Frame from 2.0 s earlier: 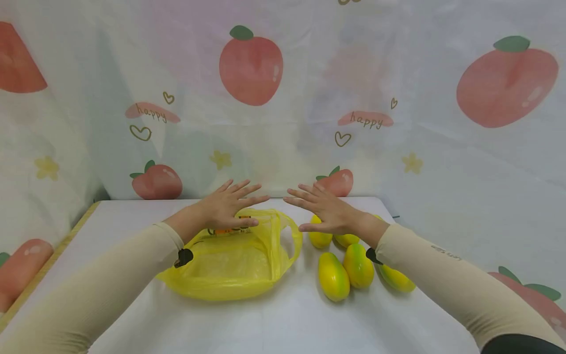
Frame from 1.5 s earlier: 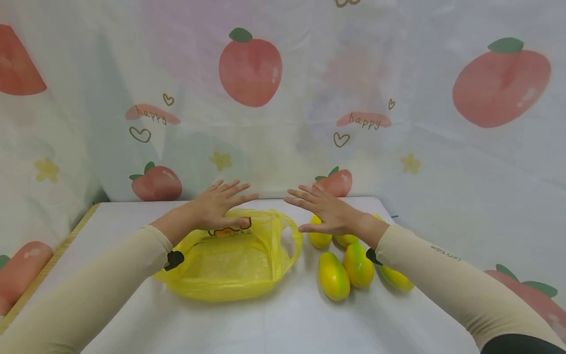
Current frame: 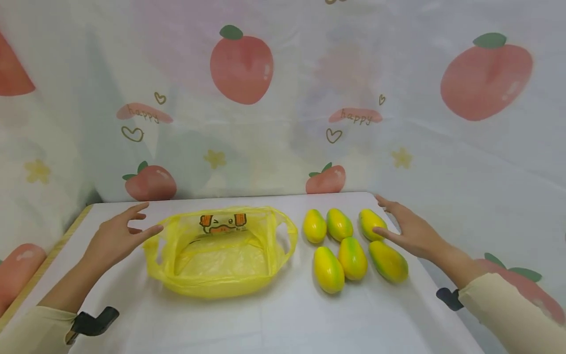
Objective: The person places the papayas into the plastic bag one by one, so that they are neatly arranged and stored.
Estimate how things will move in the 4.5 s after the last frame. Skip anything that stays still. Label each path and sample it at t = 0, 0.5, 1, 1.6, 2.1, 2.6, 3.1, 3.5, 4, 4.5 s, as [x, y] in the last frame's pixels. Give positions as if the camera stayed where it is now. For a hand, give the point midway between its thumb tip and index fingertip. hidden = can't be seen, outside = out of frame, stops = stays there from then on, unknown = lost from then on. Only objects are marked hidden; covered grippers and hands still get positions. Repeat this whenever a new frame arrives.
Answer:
left hand: [167, 214] [165, 223] [166, 230] [170, 235] stops
right hand: [383, 213] [401, 225] [406, 241] [402, 245] [398, 248] [398, 251] stops

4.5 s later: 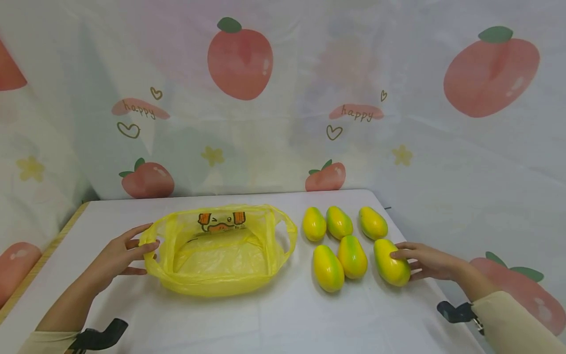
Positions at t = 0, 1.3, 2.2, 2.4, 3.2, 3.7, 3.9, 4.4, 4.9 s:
yellow-green papaya: [392, 263] [380, 246] [359, 237] [355, 235] [337, 234] [328, 233] [323, 231] [305, 230] [282, 233]
right hand: [402, 251] [390, 234] [370, 224] [365, 222] [347, 221] [340, 218] [335, 218] [316, 218] [293, 222]

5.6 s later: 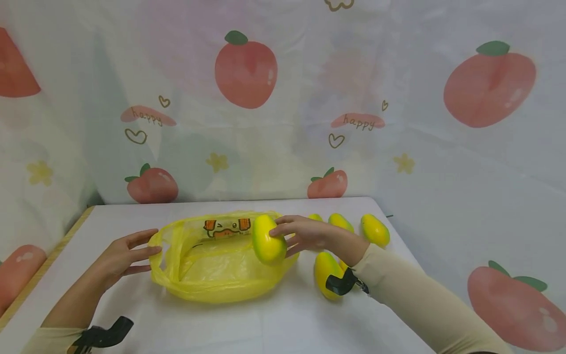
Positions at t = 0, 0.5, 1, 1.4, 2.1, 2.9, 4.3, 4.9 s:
yellow-green papaya: [269, 240] [257, 245] [249, 249] [240, 253] [228, 257] [217, 262] [203, 268] [197, 267]
right hand: [283, 228] [272, 233] [263, 237] [254, 241] [242, 246] [229, 252] [215, 264] [215, 266]

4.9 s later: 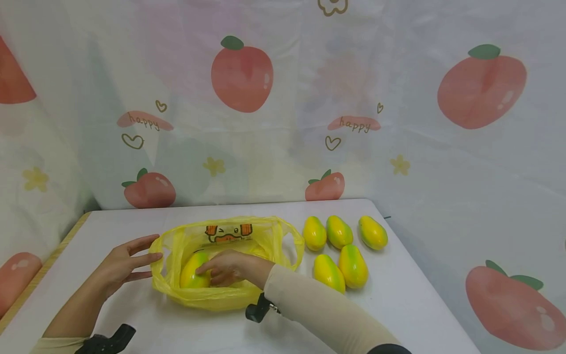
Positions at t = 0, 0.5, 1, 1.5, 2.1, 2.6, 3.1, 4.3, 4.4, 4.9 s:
right hand: [213, 270] [236, 250] [285, 229] [327, 227] [360, 231] [374, 240] [372, 251] [365, 257] stops

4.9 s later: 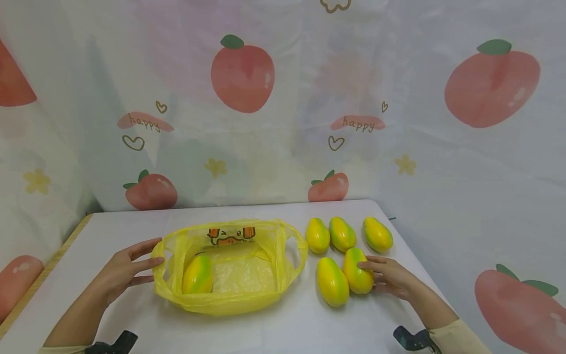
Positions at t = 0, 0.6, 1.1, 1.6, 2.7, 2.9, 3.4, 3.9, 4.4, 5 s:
yellow-green papaya: [358, 270] [362, 269] [361, 264] [354, 259] [331, 246] [327, 246] [313, 246] [297, 245] [285, 247] [269, 252]
right hand: [371, 260] [375, 257] [375, 254] [369, 248] [345, 235] [340, 234] [327, 234] [311, 233] [300, 235] [284, 240]

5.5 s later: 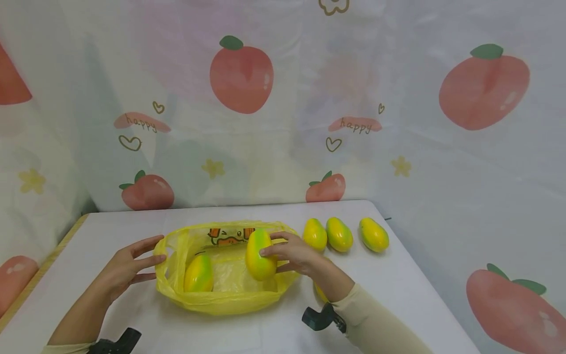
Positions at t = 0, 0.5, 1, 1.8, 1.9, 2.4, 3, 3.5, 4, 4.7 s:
yellow-green papaya: [261, 255] [250, 260] [238, 267] [230, 274] [229, 275] stops
right hand: [275, 243] [265, 248] [252, 255] [243, 264] [243, 266] [242, 268] [240, 269] [244, 267] [266, 250] [324, 238]

